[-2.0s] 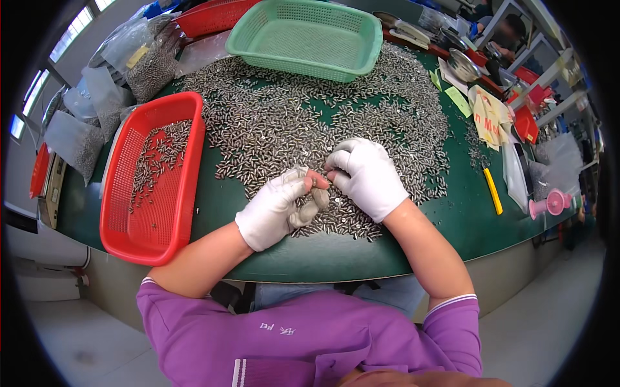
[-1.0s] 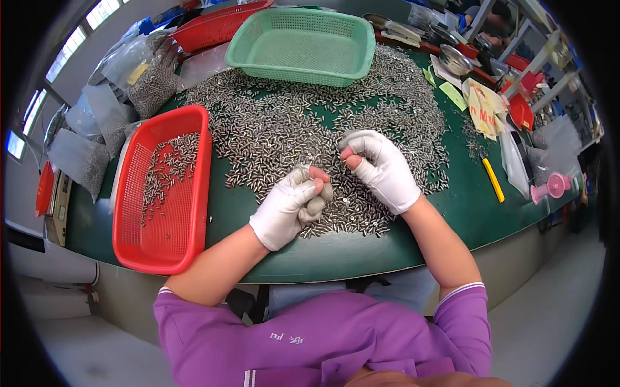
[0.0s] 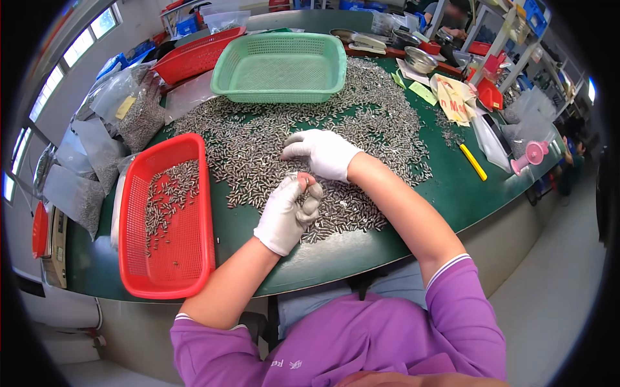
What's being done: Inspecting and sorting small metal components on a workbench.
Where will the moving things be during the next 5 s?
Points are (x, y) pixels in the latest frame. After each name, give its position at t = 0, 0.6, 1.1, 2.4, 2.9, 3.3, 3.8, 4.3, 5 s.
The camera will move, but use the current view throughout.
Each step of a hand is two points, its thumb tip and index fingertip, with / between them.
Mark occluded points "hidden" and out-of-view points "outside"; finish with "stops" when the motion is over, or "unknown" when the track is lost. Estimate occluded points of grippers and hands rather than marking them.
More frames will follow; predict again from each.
right hand: (305, 161)/(285, 158) (328, 176)/(323, 169) (322, 183)/(312, 176) (323, 179)/(314, 173) (324, 172)/(323, 166) (319, 176)/(311, 168) (324, 181)/(321, 174) (319, 177)/(320, 170) (323, 185)/(318, 177)

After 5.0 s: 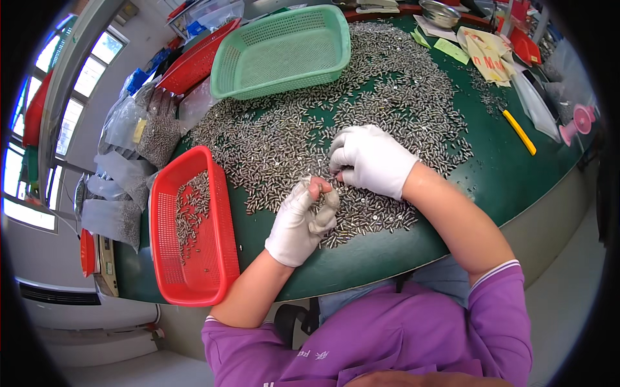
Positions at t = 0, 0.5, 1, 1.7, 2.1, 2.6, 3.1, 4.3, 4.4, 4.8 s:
left hand: (310, 186)/(322, 187) (307, 183)/(319, 182) (313, 184)/(320, 184) (317, 187)/(325, 182) (311, 186)/(321, 185) (300, 180)/(316, 180) (317, 184)/(323, 181) (297, 173)/(319, 174) stops
right hand: (345, 178)/(339, 168) (338, 175)/(338, 166) (339, 167)/(330, 155) (326, 186)/(317, 176) (343, 172)/(336, 163) (341, 176)/(340, 170) (330, 186)/(323, 174) (332, 181)/(333, 172) (332, 179)/(333, 170) (330, 196)/(333, 187)

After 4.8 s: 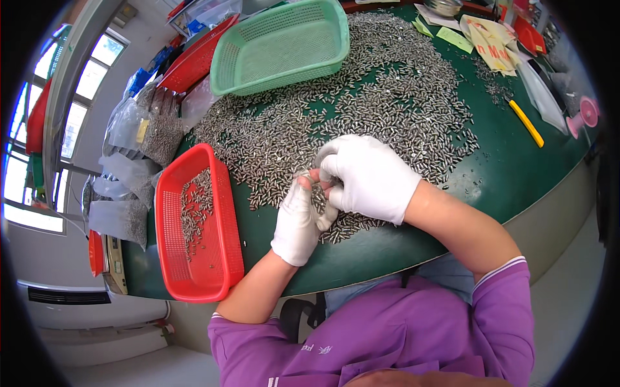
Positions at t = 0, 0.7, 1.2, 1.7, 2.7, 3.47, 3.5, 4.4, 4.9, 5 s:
left hand: (298, 171)/(323, 171) (307, 175)/(322, 180) (314, 178)/(326, 177) (311, 176)/(323, 181) (297, 173)/(317, 178) (308, 175)/(324, 179) (308, 175)/(324, 179) (311, 176)/(322, 176) stops
right hand: (334, 190)/(336, 181) (347, 170)/(344, 159) (336, 168)/(333, 158) (346, 168)/(341, 159) (344, 173)/(342, 166) (345, 175)/(343, 167) (345, 175)/(343, 167) (339, 155)/(339, 149) (330, 177)/(329, 164) (329, 180)/(326, 165)

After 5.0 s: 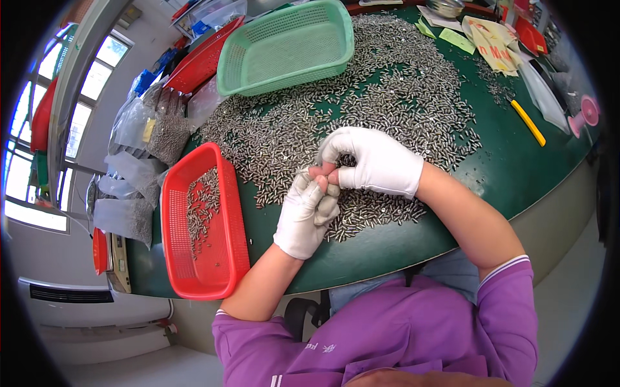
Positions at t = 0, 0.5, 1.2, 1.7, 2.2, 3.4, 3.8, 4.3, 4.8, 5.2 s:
handful of small metal components: (319, 206) (317, 202) (317, 200) (314, 206) (316, 206) (315, 194) (315, 195) (318, 196) (322, 206) (320, 200)
left hand: (319, 175)/(323, 172) (312, 173)/(323, 173) (315, 174)/(327, 173) (317, 181)/(320, 170) (317, 177)/(325, 174) (304, 171)/(322, 170) (306, 172)/(321, 174) (311, 173)/(326, 174) (322, 180)/(329, 174) (316, 174)/(330, 177)
right hand: (334, 178)/(331, 164) (335, 171)/(327, 159) (349, 161)/(342, 150) (338, 155)/(339, 150) (336, 171)/(325, 164) (345, 170)/(345, 164) (347, 160)/(347, 156) (342, 154)/(344, 151) (328, 178)/(323, 174) (348, 171)/(345, 164)

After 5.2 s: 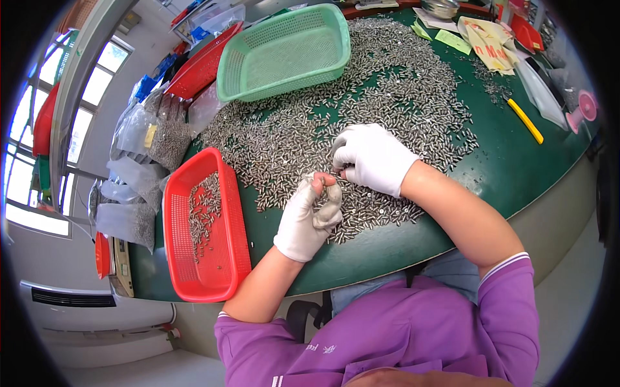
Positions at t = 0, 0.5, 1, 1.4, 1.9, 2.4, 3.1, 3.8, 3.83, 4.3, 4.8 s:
handful of small metal components: (320, 202) (319, 206) (317, 202) (312, 196) (307, 197) (306, 200) (317, 207) stops
left hand: (315, 176)/(329, 180) (315, 179)/(325, 175) (310, 178)/(326, 181) (299, 174)/(318, 174) (298, 176)/(307, 175) (293, 171)/(310, 180) (316, 178)/(325, 172) (309, 176)/(323, 180) (309, 176)/(323, 180) (317, 178)/(326, 175) (315, 176)/(329, 178)
right hand: (347, 174)/(344, 166) (332, 173)/(327, 167) (345, 175)/(343, 167) (340, 177)/(341, 171) (342, 184)/(342, 177) (340, 179)/(342, 174) (328, 180)/(325, 171) (327, 162)/(330, 159) (327, 162)/(331, 159) (329, 180)/(326, 171) (338, 155)/(335, 151)

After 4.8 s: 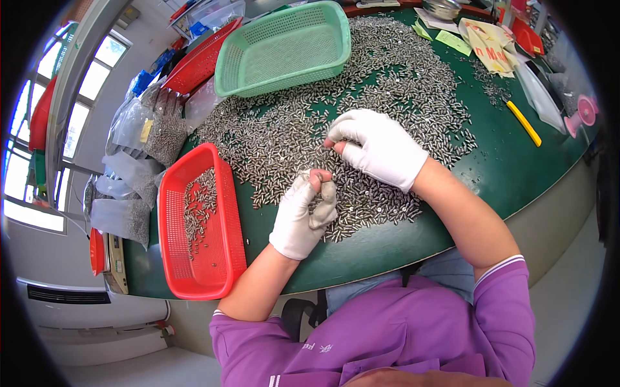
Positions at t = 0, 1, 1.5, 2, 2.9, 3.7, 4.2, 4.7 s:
handful of small metal components: (314, 203) (309, 198) (304, 186) (322, 193) (295, 172) (312, 175) (341, 208) (339, 197)
left hand: (312, 174)/(326, 176) (304, 171)/(318, 174) (291, 159)/(306, 165) (311, 163)/(324, 169) (276, 149)/(297, 152) (312, 146)/(318, 147) (356, 175)/(355, 172) (341, 170)/(354, 174)
right hand: (336, 153)/(333, 148) (377, 93)/(377, 85) (396, 78)/(401, 73) (323, 113)/(321, 104) (334, 149)/(326, 145) (361, 142)/(361, 137) (363, 170)/(354, 165) (373, 150)/(372, 143)

